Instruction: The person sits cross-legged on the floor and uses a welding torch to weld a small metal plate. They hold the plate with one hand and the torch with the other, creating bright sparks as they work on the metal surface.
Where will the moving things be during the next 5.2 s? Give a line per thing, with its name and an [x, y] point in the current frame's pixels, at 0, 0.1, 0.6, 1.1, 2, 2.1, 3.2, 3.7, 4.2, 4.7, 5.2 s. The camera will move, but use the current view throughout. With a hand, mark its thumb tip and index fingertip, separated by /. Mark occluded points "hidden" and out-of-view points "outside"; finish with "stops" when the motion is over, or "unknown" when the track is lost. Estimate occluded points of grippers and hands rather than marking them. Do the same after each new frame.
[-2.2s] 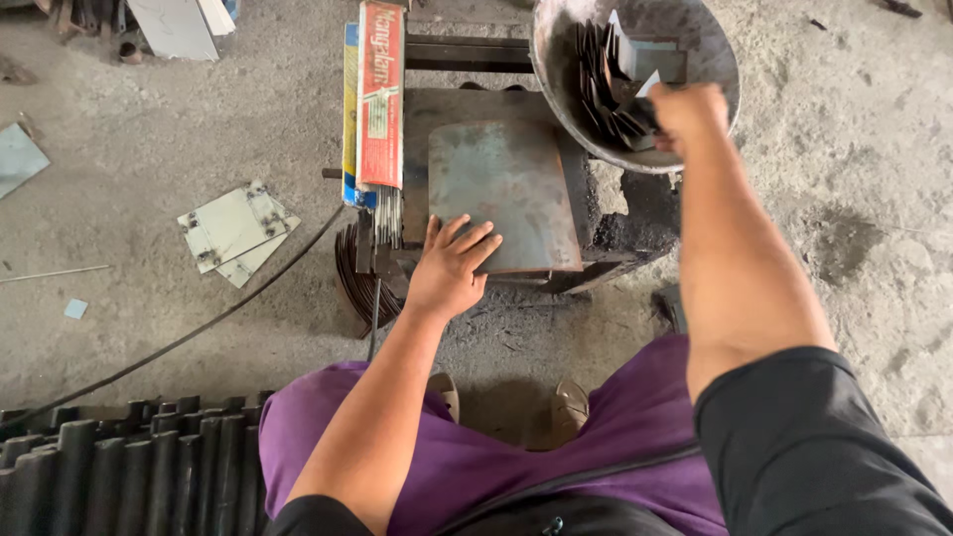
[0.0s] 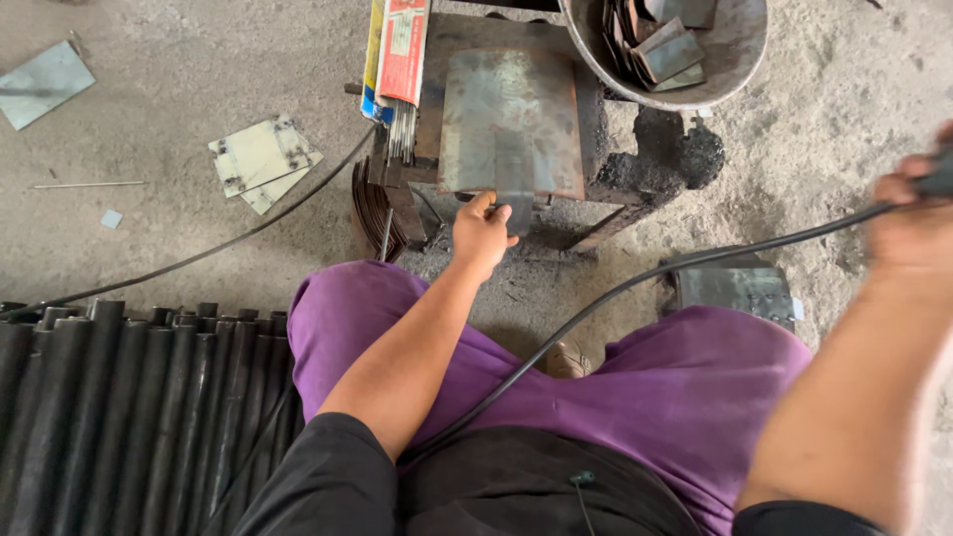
black welding electrode holder: hidden [886, 133] [627, 175] [622, 179] [632, 187] [633, 185] [647, 183] [620, 192] [601, 190] stops
short welding rod stub: hidden hidden [586, 111] [578, 124] [580, 136] [580, 135] [597, 130] [567, 140] [549, 144] [548, 143] hidden

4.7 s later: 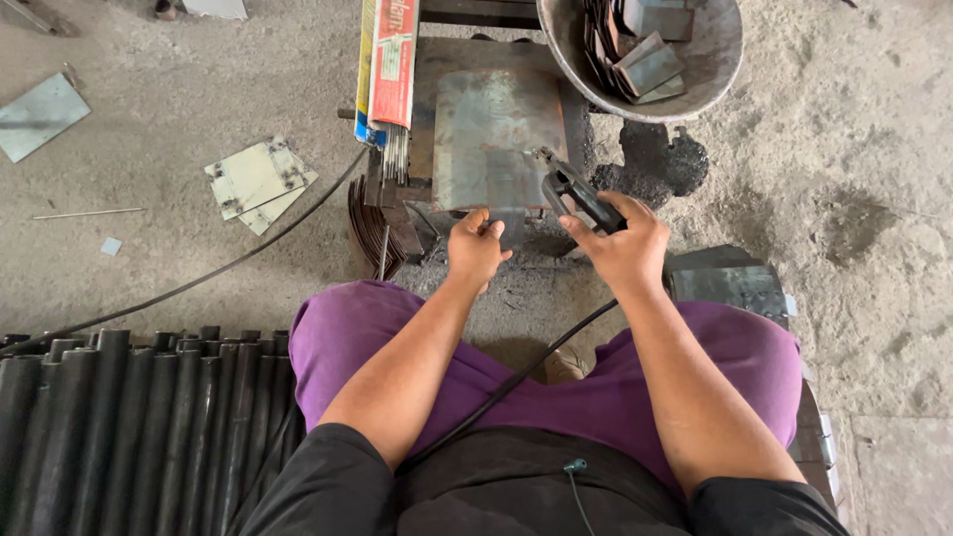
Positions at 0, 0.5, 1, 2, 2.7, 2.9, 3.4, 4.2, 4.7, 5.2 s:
black welding electrode holder: [578, 194] [577, 196] [577, 198] [578, 199] [575, 200] [576, 200] [576, 201] [655, 170] [659, 181] [707, 209]
small flat metal strip: [505, 197] hidden hidden hidden [504, 194] [506, 194] [509, 193] [513, 191] [522, 189] [531, 192]
short welding rod stub: [530, 153] hidden hidden hidden hidden hidden hidden [651, 64] [657, 80] [785, 133]
left hand: [501, 225]/[497, 209] [500, 224]/[495, 210] [496, 227]/[498, 213] [499, 221]/[493, 209] [498, 217]/[487, 204] [498, 216]/[488, 202] [503, 219]/[496, 209] [507, 217]/[500, 205] [517, 216]/[515, 222] [517, 214]/[441, 190]
right hand: [565, 221]/[601, 198] [565, 221]/[599, 198] [560, 215]/[593, 195] [565, 219]/[587, 200] [559, 219]/[592, 198] [559, 221]/[591, 198] [563, 219]/[594, 201] [700, 176]/[653, 175] [716, 205]/[637, 184] [670, 266]/[678, 203]

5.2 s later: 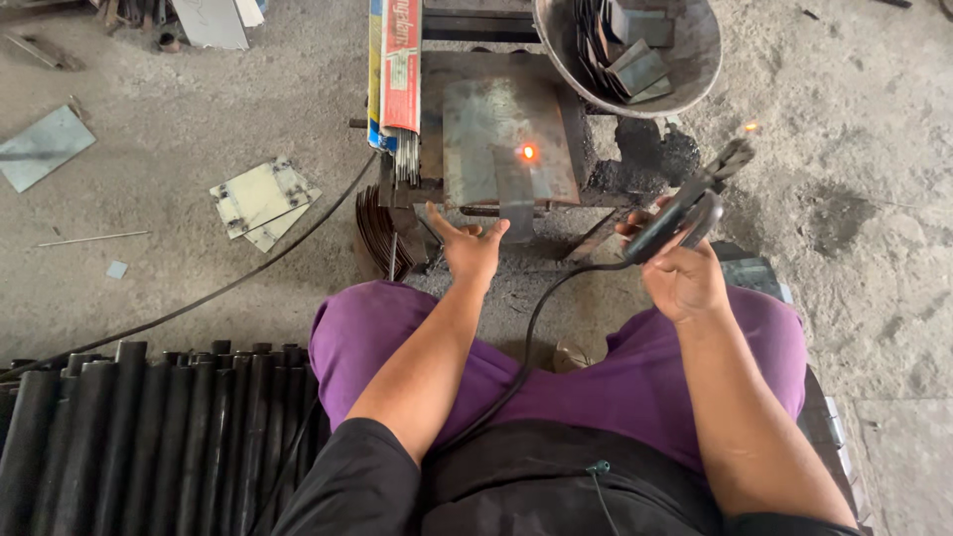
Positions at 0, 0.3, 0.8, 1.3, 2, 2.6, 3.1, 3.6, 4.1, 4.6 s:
black welding electrode holder: [685, 205] [690, 229] [746, 227] [727, 229] [722, 231] [649, 269] [642, 271] [638, 270] [618, 291] [672, 287]
long welding rod: hidden hidden hidden hidden [218, 459] [533, 312] [516, 334] [514, 322] [503, 245] [573, 194]
short welding rod stub: [749, 130] [680, 186] hidden hidden hidden hidden hidden hidden hidden hidden
left hand: [504, 225]/[429, 207] [505, 229]/[432, 203] [421, 203]/[398, 201] [392, 198]/[387, 203] [194, 431]/[195, 394] [547, 323]/[553, 302] [537, 329]/[552, 305] [533, 319]/[545, 296] [461, 247]/[455, 247] [488, 222]/[473, 214]
right hand: [656, 262]/[658, 202] [652, 244]/[680, 228] [704, 251]/[725, 246] [692, 253]/[706, 250] [686, 240]/[713, 222] [628, 291]/[645, 262] [625, 296]/[641, 262] [622, 293]/[636, 260] [616, 310]/[607, 280] [665, 293]/[667, 266]

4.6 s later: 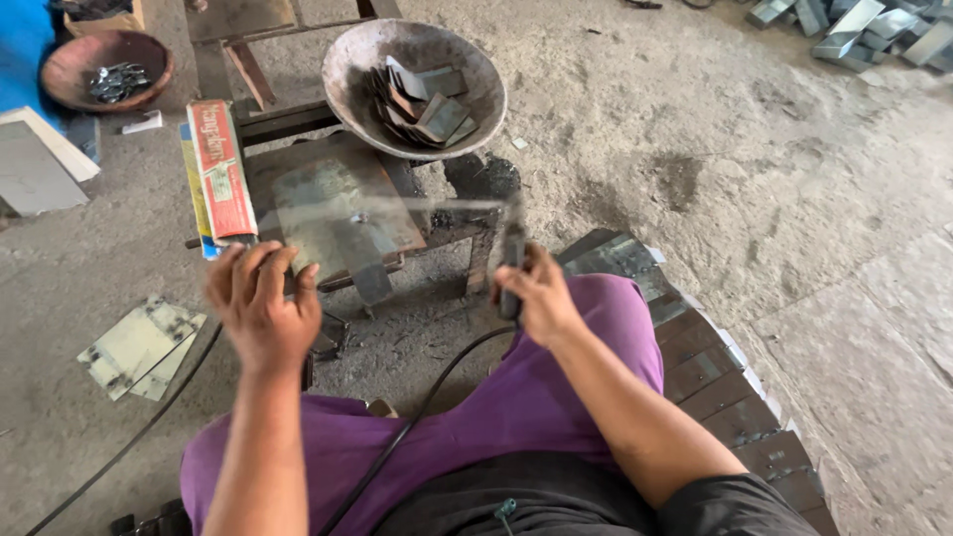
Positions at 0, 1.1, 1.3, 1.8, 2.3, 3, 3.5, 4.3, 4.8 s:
black welding electrode holder: [511, 261] [452, 364] [448, 371] [460, 354] [471, 342] [424, 398] [383, 414] [343, 427] [336, 427]
small flat metal strip: [362, 262] [361, 228] [366, 226] [375, 224] [377, 222] [380, 218] [382, 215] [386, 211] hidden
large curved steel plate: [343, 214] [305, 194] stops
long welding rod: [387, 207] [362, 290] [361, 298] [375, 280] [380, 267] [352, 320] [315, 325] [286, 341] [285, 345]
left hand: [310, 264]/[290, 261] [388, 272]/[386, 288] [392, 271]/[387, 295] [397, 267]/[389, 297] [393, 265]/[384, 298] [396, 264]/[391, 293] [394, 259]/[397, 298] [396, 257]/[399, 294] [402, 253]/[403, 282]
right hand: [500, 270]/[505, 241] [431, 414]/[443, 333] [432, 418]/[436, 340] [440, 395]/[451, 321] [437, 383]/[453, 306] [444, 421]/[412, 367] [391, 453]/[367, 375] [368, 464]/[325, 398] [365, 459]/[321, 400]

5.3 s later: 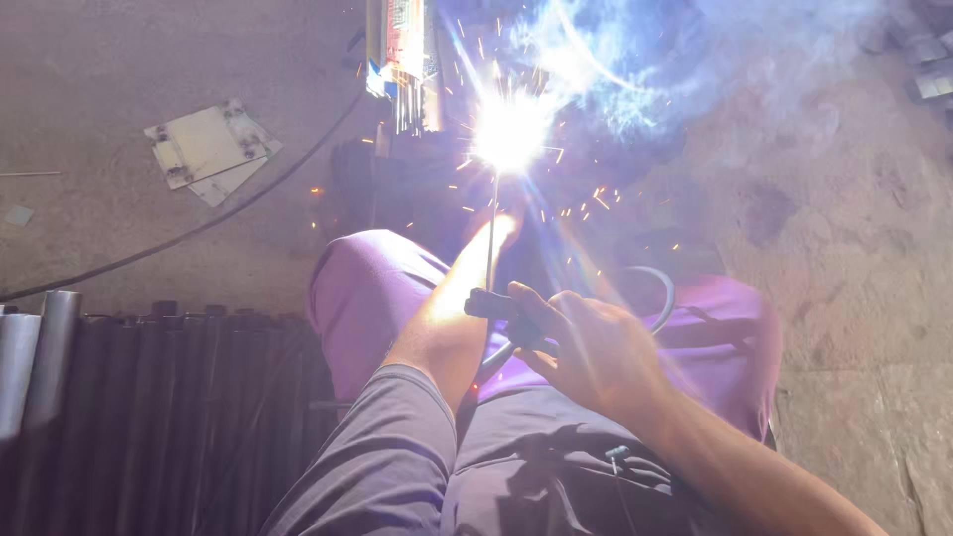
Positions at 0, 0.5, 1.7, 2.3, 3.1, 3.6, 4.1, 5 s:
black welding electrode holder: [509, 316] [512, 319] [510, 311] [510, 291] [505, 276] stops
long welding rod: [493, 226] [496, 229] [495, 225] [480, 199] stops
left hand: [530, 197]/[506, 222] [531, 195]/[505, 212] [528, 196]/[501, 220] [557, 238]/[519, 198] [557, 247]/[520, 202] stops
right hand: [522, 349]/[537, 299] [522, 357]/[514, 286] [520, 354]/[514, 278] [521, 321]/[517, 263] [516, 304]/[506, 249] stops

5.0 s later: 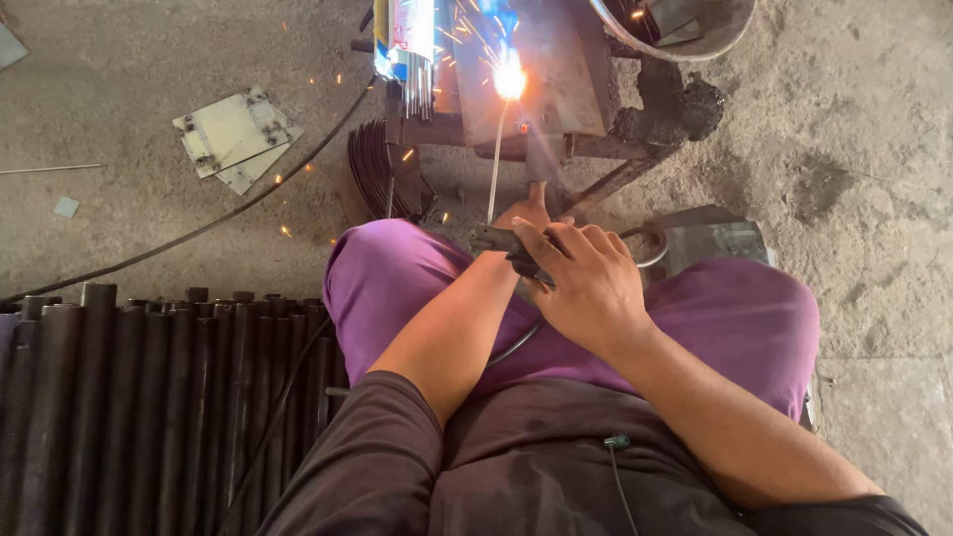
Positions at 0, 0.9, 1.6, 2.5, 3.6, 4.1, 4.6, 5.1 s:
black welding electrode holder: [514, 249] [514, 264] [511, 259] [505, 260] [708, 195] [733, 186] [709, 189] [714, 189]
long welding rod: [496, 161] [499, 167] [496, 180] [493, 179] [642, 83] [670, 111] [652, 120] [669, 124]
left hand: [576, 221]/[542, 173] [571, 220]/[538, 169] [569, 219]/[534, 178] [560, 219]/[528, 171] [531, 217]/[514, 181] [519, 246]/[512, 181] [507, 252]/[500, 196] [499, 254]/[493, 197]
right hand: [527, 278]/[519, 222] [529, 292]/[518, 238] [524, 291]/[515, 236] [522, 295]/[511, 235] [652, 218]/[713, 173] [705, 200]/[733, 168] [683, 210]/[717, 171] [684, 211]/[715, 176]

